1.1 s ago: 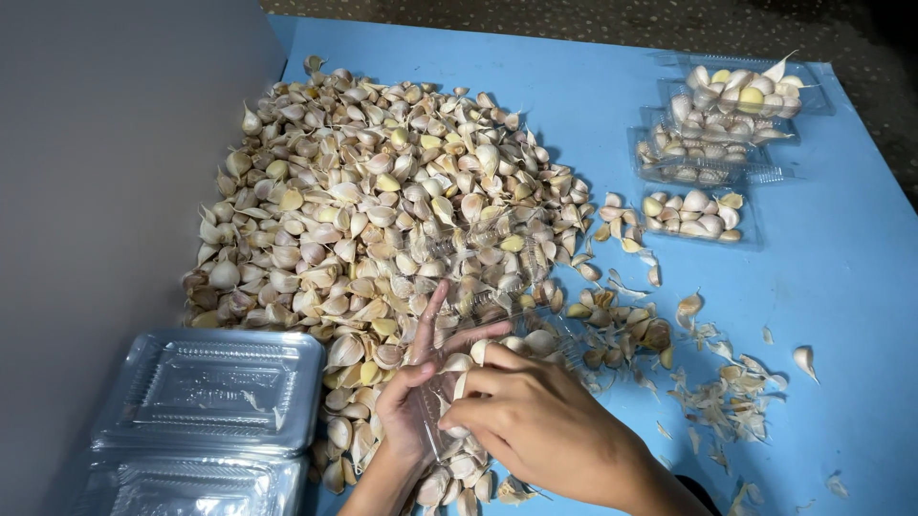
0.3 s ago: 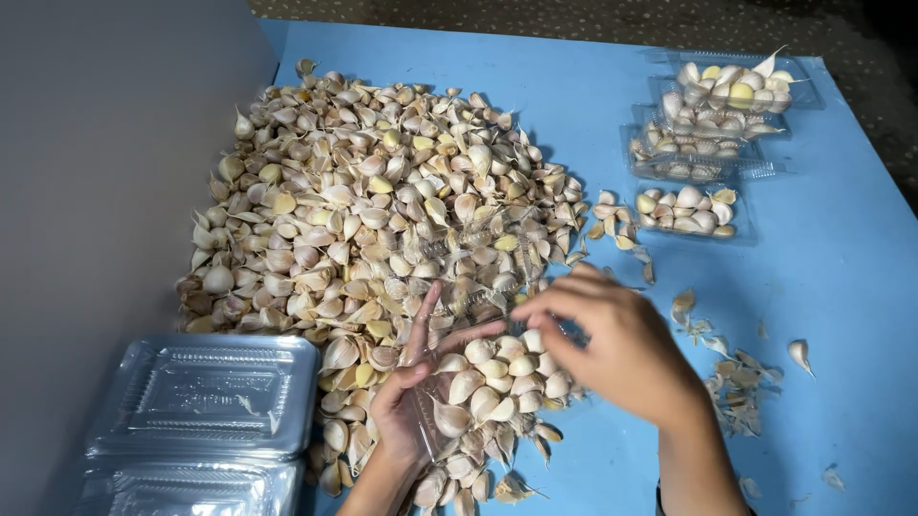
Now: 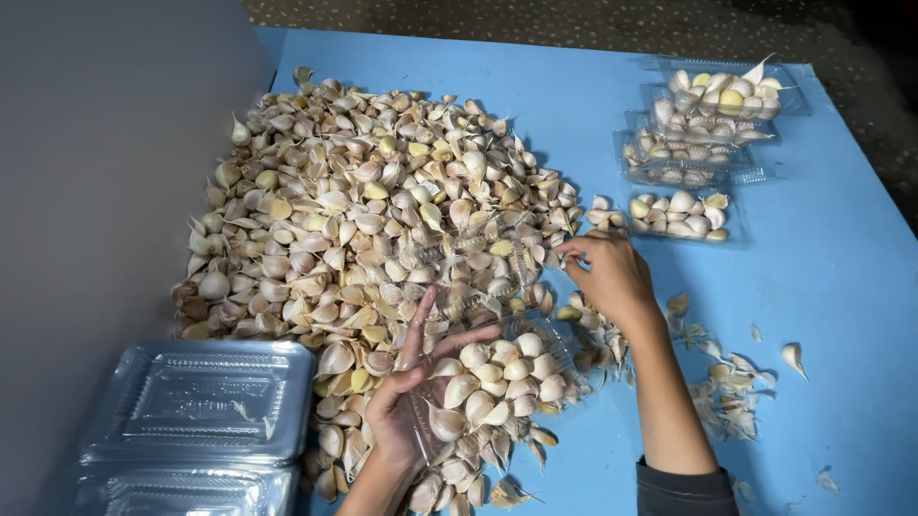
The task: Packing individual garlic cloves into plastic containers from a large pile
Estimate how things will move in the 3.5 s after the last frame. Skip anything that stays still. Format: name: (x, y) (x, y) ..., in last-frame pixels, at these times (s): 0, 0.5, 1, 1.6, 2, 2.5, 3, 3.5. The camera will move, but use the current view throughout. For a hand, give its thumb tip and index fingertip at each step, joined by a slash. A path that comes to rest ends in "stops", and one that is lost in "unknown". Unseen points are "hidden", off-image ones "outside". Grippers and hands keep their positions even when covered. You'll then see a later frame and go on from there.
white garlic clove: (555, 259) (556, 266) (579, 266) (454, 380) (430, 399) stops
left hand: (420, 371)/(434, 288) (420, 372)/(434, 289) (420, 374)/(434, 287) (419, 367)/(434, 292) (415, 362)/(436, 291) (409, 359)/(431, 295) (409, 361)/(434, 295) (402, 364)/(435, 290)
right hand: (569, 261)/(558, 253) (550, 281)/(554, 265) (568, 282)/(580, 261) (453, 391)/(442, 373) (447, 397)/(416, 386) (437, 388)/(420, 374) (432, 389)/(432, 380) (615, 235)/(607, 228)

